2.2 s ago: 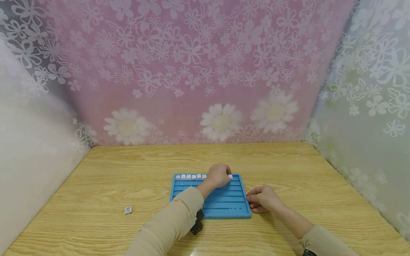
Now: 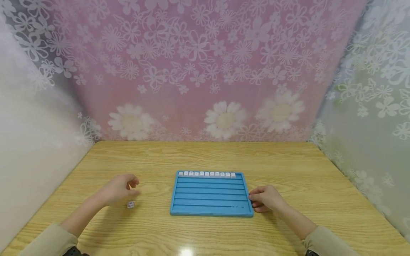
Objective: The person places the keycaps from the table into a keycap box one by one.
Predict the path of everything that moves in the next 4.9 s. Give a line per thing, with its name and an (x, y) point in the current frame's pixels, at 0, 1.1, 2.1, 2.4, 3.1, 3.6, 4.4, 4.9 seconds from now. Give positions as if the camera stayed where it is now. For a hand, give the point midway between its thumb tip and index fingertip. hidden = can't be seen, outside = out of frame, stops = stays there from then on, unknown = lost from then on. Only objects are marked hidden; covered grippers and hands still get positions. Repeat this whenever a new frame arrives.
white keycap: (131, 204) (136, 199) (157, 179) (165, 178) (175, 176) (185, 175) (207, 173) (220, 169)
left hand: (145, 189) (144, 201) (165, 180) (173, 179) (183, 178) (193, 177) (214, 173) (227, 170)

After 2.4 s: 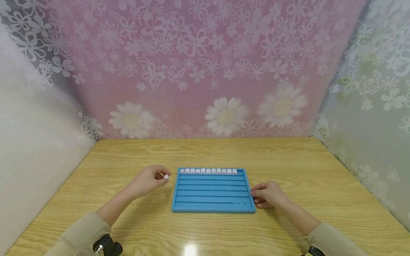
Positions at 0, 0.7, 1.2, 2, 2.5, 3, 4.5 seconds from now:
white keycap: (166, 176) (176, 174) (186, 173) (208, 170) (221, 167) (234, 165) (242, 173)
left hand: (174, 177) (184, 175) (194, 174) (215, 170) (228, 167) (240, 166) (244, 173)

